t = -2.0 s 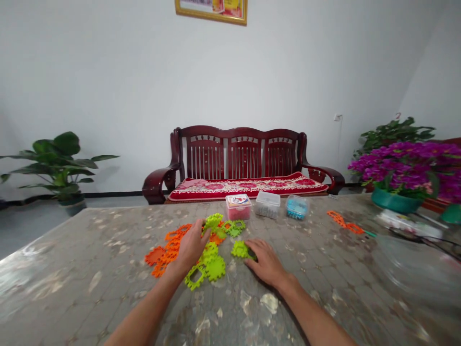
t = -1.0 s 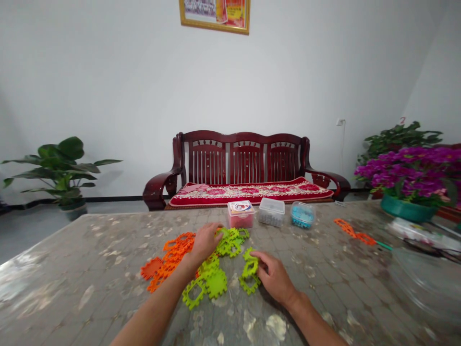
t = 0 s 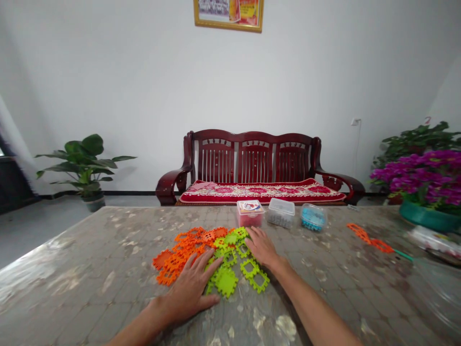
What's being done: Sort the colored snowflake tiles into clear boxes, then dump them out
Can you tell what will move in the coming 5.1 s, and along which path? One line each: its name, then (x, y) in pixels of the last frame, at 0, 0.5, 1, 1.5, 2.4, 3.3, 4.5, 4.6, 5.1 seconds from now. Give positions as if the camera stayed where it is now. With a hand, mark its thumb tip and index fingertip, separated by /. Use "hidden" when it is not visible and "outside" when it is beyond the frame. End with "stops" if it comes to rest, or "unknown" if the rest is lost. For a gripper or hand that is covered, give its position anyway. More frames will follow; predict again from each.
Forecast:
clear plastic takeaway container: (313, 218) (313, 218) (313, 217) (306, 248) (268, 281) (269, 286) (255, 249) (251, 248) (245, 241)
clear plastic container lid: (314, 210) (314, 210) (314, 210) (308, 240) (269, 274) (269, 268) (322, 269) stops
bunch of green snowflake tiles: (234, 261) (233, 260) (224, 256) (212, 257) (195, 281) stops
bunch of blue snowflake tiles: (313, 219) (313, 219) (310, 218) (308, 245) (269, 282) (271, 291) (255, 246) (251, 247) (241, 247)
left hand: (217, 299)/(223, 259) (241, 297)/(248, 262) (252, 294)/(261, 269) (242, 282)/(249, 257) (267, 308)/(260, 253) (257, 276)/(245, 242) (233, 236)/(235, 232) (230, 238)/(231, 229) (237, 275)/(226, 242)
right hand: (247, 240)/(246, 229) (280, 237)/(273, 228) (316, 226)/(310, 223) (289, 252)/(282, 245) (284, 321)/(271, 295) (289, 286)/(278, 279) (270, 254)/(267, 232) (263, 255)/(261, 231) (260, 248)/(260, 230)

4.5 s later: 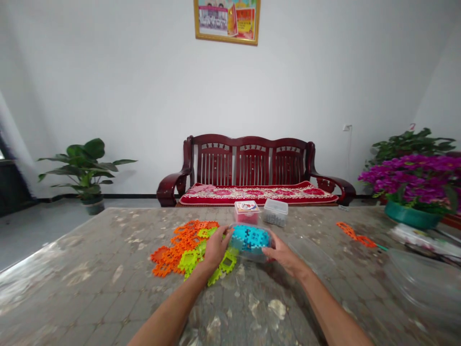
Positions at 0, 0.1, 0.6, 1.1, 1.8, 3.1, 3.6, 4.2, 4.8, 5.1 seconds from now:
clear plastic takeaway container: (250, 243) (246, 243) (242, 236) (244, 228) (263, 228) (273, 239) (273, 239) (301, 264) (298, 256) (296, 252)
clear plastic container lid: (306, 256) (306, 256) (306, 256) (306, 256) (306, 256) (313, 255) (328, 245) (318, 248) (299, 249) (296, 246)
bunch of blue snowflake tiles: (250, 238) (246, 240) (238, 240) (236, 255) (239, 261) (229, 253) stops
left hand: (231, 233)/(232, 229) (228, 234)/(228, 227) (234, 267)/(224, 238) (234, 276)/(232, 245) (213, 241)/(209, 235) (251, 253)/(256, 233) (261, 255)/(268, 241) (283, 279)/(292, 256) (283, 252)/(279, 236) (288, 255)/(282, 238)
right hand: (263, 248)/(261, 229) (258, 248)/(257, 228) (255, 243)/(255, 227) (265, 241)/(262, 222) (278, 240)/(282, 224) (303, 260)/(302, 252) (334, 254)/(332, 254) (339, 241)/(332, 242) (308, 268)/(302, 254) (300, 260)/(300, 241)

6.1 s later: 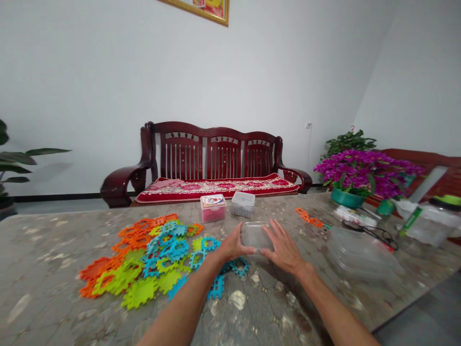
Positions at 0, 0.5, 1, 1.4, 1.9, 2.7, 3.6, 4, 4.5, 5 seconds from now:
clear plastic takeaway container: (257, 237) (259, 239) (260, 239) (264, 242) (355, 230) (356, 239) hidden hidden hidden hidden
clear plastic container lid: (257, 232) (259, 234) (260, 235) (264, 236) (357, 221) (358, 232) hidden hidden hidden hidden
bunch of green snowflake tiles: (139, 279) (139, 279) (139, 279) (139, 279) (139, 279) (139, 279) (139, 279) (139, 279) (114, 289) (112, 294)
bunch of orange snowflake tiles: (125, 247) (125, 247) (125, 247) (125, 247) (125, 247) (125, 247) (125, 240) (121, 240) (109, 254) (109, 254)
bunch of blue snowflake tiles: (184, 255) (184, 255) (184, 255) (184, 255) (182, 257) (202, 261) (191, 260) (196, 259) stops
left hand: (255, 251)/(244, 222) (258, 250)/(249, 226) (257, 249)/(250, 227) (246, 249)/(242, 228) (223, 266)/(227, 248) (187, 238)/(184, 228) (178, 223)/(177, 216) (161, 242)/(165, 230) (171, 297)/(185, 262) (161, 300)/(178, 275)
right hand: (260, 250)/(262, 226) (265, 251)/(265, 230) (264, 252)/(264, 231) (266, 250)/(263, 253) (364, 235)/(354, 229) (260, 278)/(255, 247) (229, 250)/(226, 244) (247, 212)/(245, 203) (248, 207)/(245, 205) (244, 207)/(243, 204)

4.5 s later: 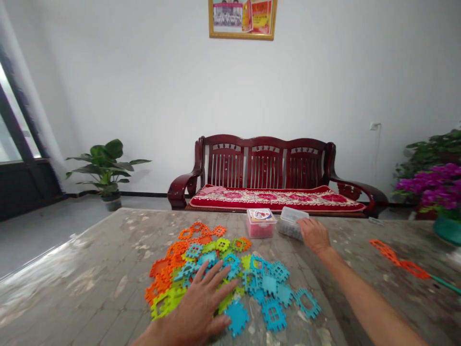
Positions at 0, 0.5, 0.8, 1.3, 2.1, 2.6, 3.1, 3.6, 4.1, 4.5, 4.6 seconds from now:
clear hinged box: (294, 224) (292, 223) (293, 225) (302, 258) (288, 286) (269, 269) (261, 272) stops
bunch of green snowflake tiles: (184, 296) (180, 301) (173, 315) stops
bunch of blue snowflake tiles: (249, 279) (249, 279) (249, 281) (247, 282) (228, 301) stops
bunch of gray snowflake tiles: (292, 230) (290, 229) (290, 231) (300, 266) (288, 294) (269, 280) (262, 283) (261, 280) (259, 277) stops
left hand: (226, 319)/(238, 281) (216, 317)/(231, 294) outside/(258, 340) (247, 317)/(256, 287) (288, 279)/(278, 247) (275, 265)/(262, 241) (263, 265)/(254, 243) (259, 265)/(248, 241) (258, 276)/(240, 236) (256, 292)/(238, 236) (253, 292)/(238, 237)
right hand: (302, 227)/(297, 224) (296, 226)/(294, 222) (298, 226)/(296, 225) (311, 254)/(309, 254) (298, 278)/(290, 263) (288, 271)/(272, 246) (276, 273)/(262, 248) (272, 260)/(257, 250) (270, 257)/(260, 249) (266, 236)/(271, 218) (265, 236)/(262, 237)

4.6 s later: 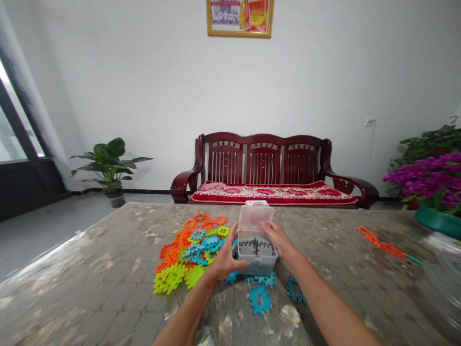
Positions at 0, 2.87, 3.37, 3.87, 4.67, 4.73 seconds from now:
clear hinged box: (256, 251) (228, 230) (290, 234) (322, 244) (368, 241) (369, 241)
bunch of gray snowflake tiles: (256, 254) hidden (229, 274) (238, 259) (238, 253) (237, 252)
right hand: (260, 221)/(259, 224) (237, 230)/(227, 231) (301, 210)/(301, 208) unknown

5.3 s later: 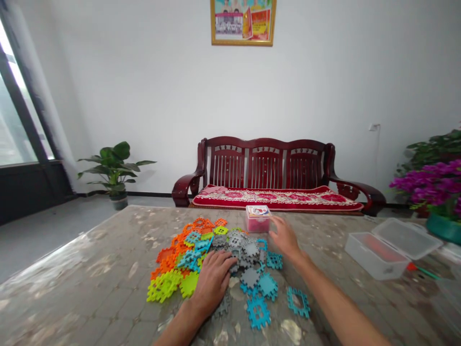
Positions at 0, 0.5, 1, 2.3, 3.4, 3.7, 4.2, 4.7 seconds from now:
labeled clear box of red tiles: (258, 219) (257, 219) (256, 218) (296, 245) (292, 258) (291, 256) (289, 253) (293, 256)
bunch of gray snowflake tiles: (239, 256) (238, 255) (238, 254) (226, 258) stops
left hand: (228, 272)/(239, 262) (232, 275)/(240, 266) (236, 276)/(246, 273) (285, 249)/(287, 232) (288, 247)/(279, 229) (287, 242)/(278, 231) (285, 240)/(279, 236) (293, 261)/(274, 227)
right hand: (273, 230)/(267, 217) (264, 222)/(255, 215) (265, 225)/(255, 212) (305, 252)/(308, 235) (306, 255)/(301, 248) (301, 249)/(291, 240) (297, 245)/(286, 237) (302, 230)/(295, 225)

